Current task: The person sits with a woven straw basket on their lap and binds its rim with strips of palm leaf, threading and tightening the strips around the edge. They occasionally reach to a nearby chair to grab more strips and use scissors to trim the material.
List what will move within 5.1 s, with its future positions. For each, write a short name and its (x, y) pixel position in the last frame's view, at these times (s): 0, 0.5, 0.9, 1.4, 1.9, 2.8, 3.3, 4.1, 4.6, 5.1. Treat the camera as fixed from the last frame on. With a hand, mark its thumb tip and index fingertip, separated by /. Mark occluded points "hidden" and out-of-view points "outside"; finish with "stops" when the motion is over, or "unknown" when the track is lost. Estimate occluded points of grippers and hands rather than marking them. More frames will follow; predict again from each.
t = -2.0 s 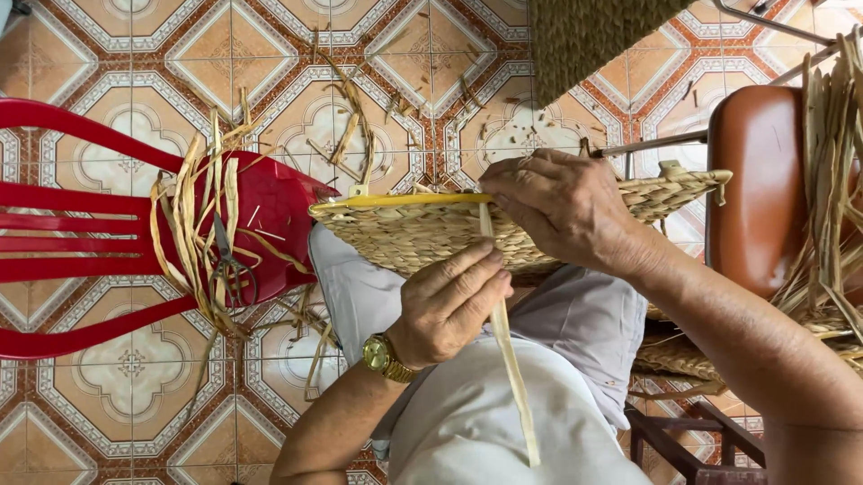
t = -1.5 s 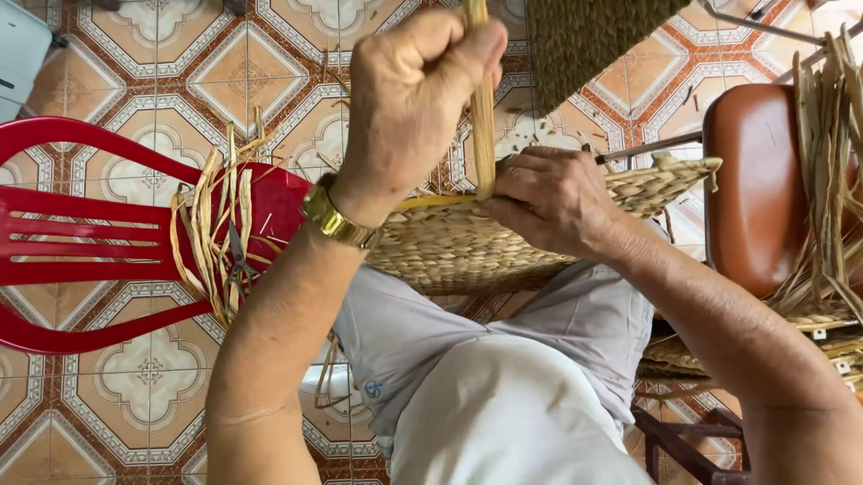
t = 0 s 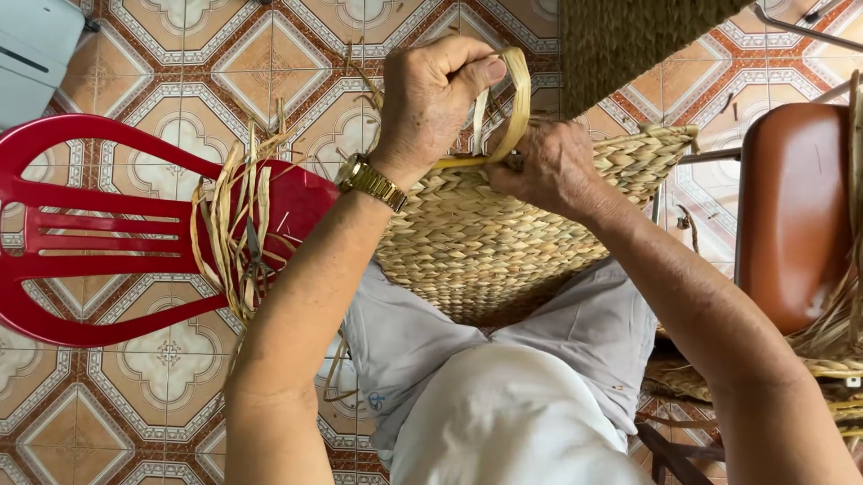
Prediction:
pale palm leaf strip: (514, 61) (526, 96) (498, 79) (454, 246) (410, 87) (460, 76) (472, 97) (477, 96) (470, 88) (432, 234)
left hand: (504, 63)/(497, 60) (505, 120)/(497, 120) (471, 182)/(470, 177) (445, 316)/(441, 317) (426, 158)/(426, 145) (460, 54)/(462, 62) (484, 84)/(482, 96) (475, 117)/(473, 108) (469, 192)/(470, 191) (414, 296)/(407, 290)
right hand: (490, 167)/(502, 151) (492, 169)/(495, 154) (490, 148)/(507, 153) (499, 149)/(501, 146) (484, 166)/(492, 162) (476, 170)/(484, 160) (475, 171)/(482, 154) (476, 161)/(487, 157) (483, 145)/(486, 152) (487, 164)/(486, 152)

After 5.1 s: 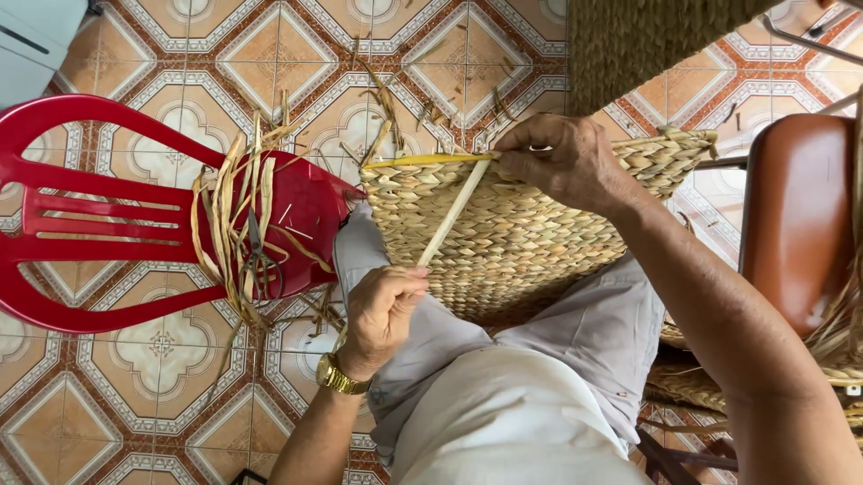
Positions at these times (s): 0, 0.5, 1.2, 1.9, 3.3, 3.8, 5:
pale palm leaf strip: (445, 226) (461, 149) (476, 59) (504, 118) (534, 106) (525, 112) (512, 109)
left hand: (424, 288)/(417, 282) (417, 118)/(417, 115) outside (475, 136)/(470, 135) (520, 73)/(513, 80) (528, 91)/(511, 87) (506, 109)/(496, 107)
right hand: (504, 158)/(503, 147) (494, 176)/(501, 160) (490, 167)/(497, 152) (499, 159)/(508, 145) (494, 164)/(501, 149) stops

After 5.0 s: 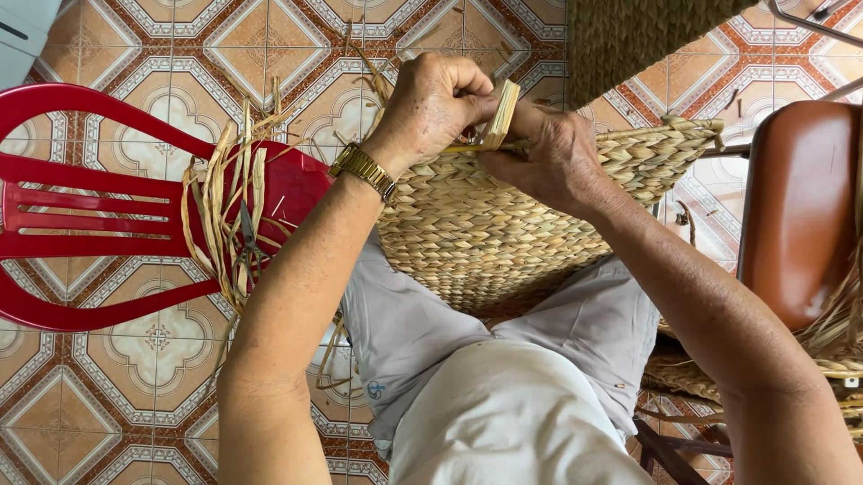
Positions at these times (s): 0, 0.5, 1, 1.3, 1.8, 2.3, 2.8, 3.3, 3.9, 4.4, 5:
pale palm leaf strip: (506, 101) (497, 103) (470, 222) (458, 230) (445, 210) (453, 69) (480, 72) (486, 87) (485, 102) (467, 98) (462, 226)
left hand: (500, 101)/(490, 100) (463, 158)/(463, 148) (450, 300)/(451, 291) (410, 277)/(404, 242) (436, 212)/(426, 200) (454, 94)/(481, 67) (469, 49)/(461, 55) (484, 69)/(477, 71) (479, 97)/(477, 95) (450, 164)/(459, 160) (464, 300)/(459, 294)
right hand: (485, 158)/(486, 132) (484, 161)/(484, 141) (492, 146)/(503, 124) (491, 157)/(490, 143) (487, 160)/(491, 151) (486, 161)/(489, 149) (478, 163)/(485, 146) (468, 160)/(483, 147) (477, 164)/(490, 154) (484, 138)/(488, 150) (482, 141)/(489, 141)

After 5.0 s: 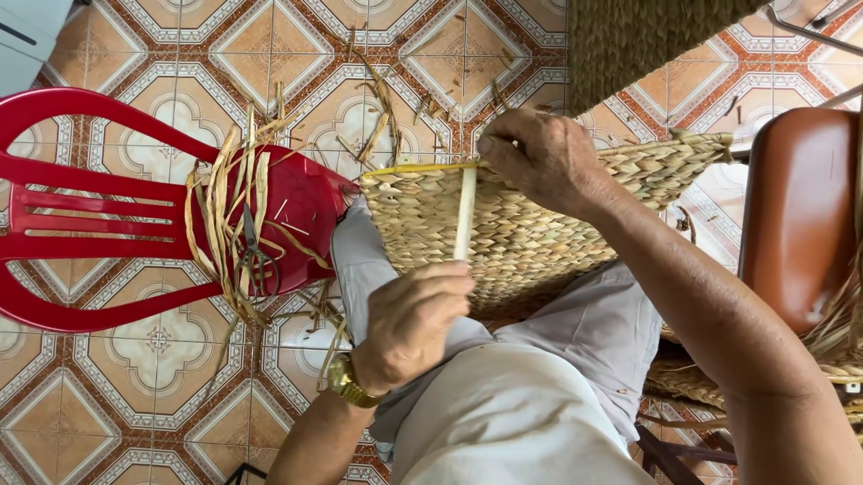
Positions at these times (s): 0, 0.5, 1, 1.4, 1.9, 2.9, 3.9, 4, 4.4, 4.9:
pale palm leaf strip: (465, 226) (455, 233) (464, 219) (472, 85) (474, 98) (494, 135) (438, 197) (447, 205) (455, 106) (471, 128)
left hand: (467, 301)/(461, 294) (452, 316)/(444, 313) (461, 277)/(459, 272) (470, 42)/(486, 28) (454, 56)/(452, 59) (475, 138)/(473, 129) (416, 255)/(416, 257) (435, 271)/(435, 273) (448, 78)/(455, 57) (442, 75)/(457, 68)
right hand: (485, 142)/(491, 142) (482, 172)/(480, 158) (479, 165)/(477, 154) (473, 171)/(480, 157) (475, 166)/(476, 149) (476, 163)/(482, 148) (476, 169)/(479, 154) (479, 159)/(483, 153) (471, 170)/(476, 155) (469, 167)/(474, 152)

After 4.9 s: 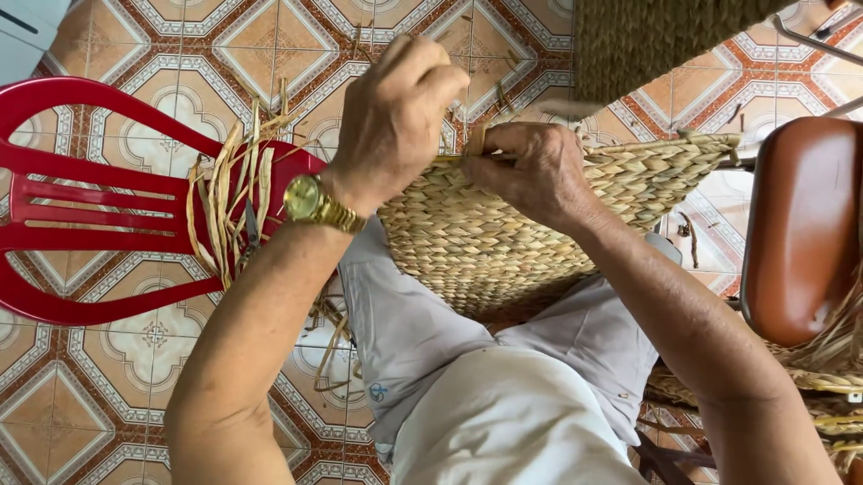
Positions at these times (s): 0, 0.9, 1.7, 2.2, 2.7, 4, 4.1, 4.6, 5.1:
pale palm leaf strip: (475, 132) (467, 119) (469, 127) (468, 136) (454, 200) (457, 132) (459, 125) (468, 127) (471, 148)
left hand: (447, 79)/(461, 73) (452, 95)/(456, 96) (462, 118)/(461, 113) (426, 177)/(441, 161) (449, 253)/(444, 248) (449, 99)/(456, 85) (451, 93)/(454, 87) (460, 113)/(462, 112) (466, 142)/(458, 140)
right hand: (471, 170)/(477, 156) (464, 174)/(472, 158) (463, 166)/(480, 163) (478, 151)/(482, 167) (479, 147)/(491, 159) (460, 182)/(470, 168) (461, 180)/(473, 166) stops

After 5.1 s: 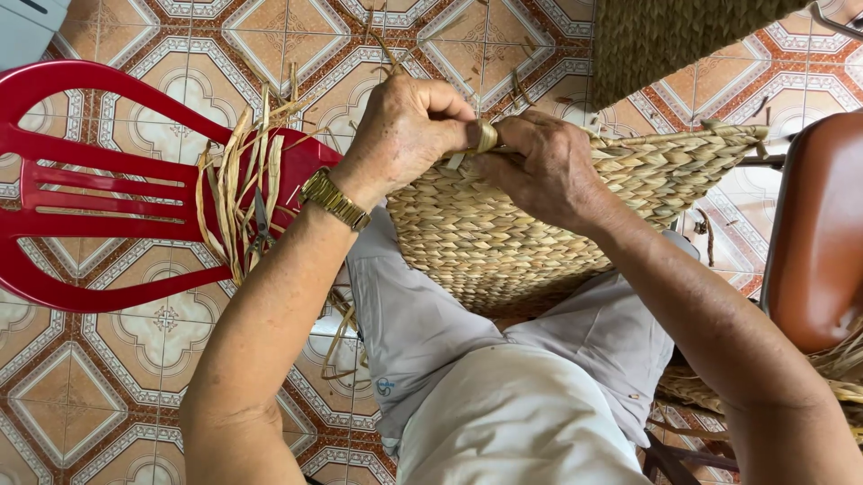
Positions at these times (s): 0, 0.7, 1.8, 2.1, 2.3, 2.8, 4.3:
pale palm leaf strip: (484, 135) (468, 178) (465, 125) (468, 119) (465, 117) (457, 125) (465, 139)
left hand: (480, 128)/(471, 126) (456, 235)/(458, 229) (452, 103)/(455, 101) (462, 99)/(458, 98) (459, 98)/(458, 97) (446, 117)/(450, 113) (457, 153)/(455, 155)
right hand: (477, 162)/(494, 151) (487, 140)/(500, 141) (466, 167)/(473, 156) (464, 161)/(469, 151) (464, 158)/(464, 149) (459, 162)/(469, 148) (483, 132)/(489, 139)

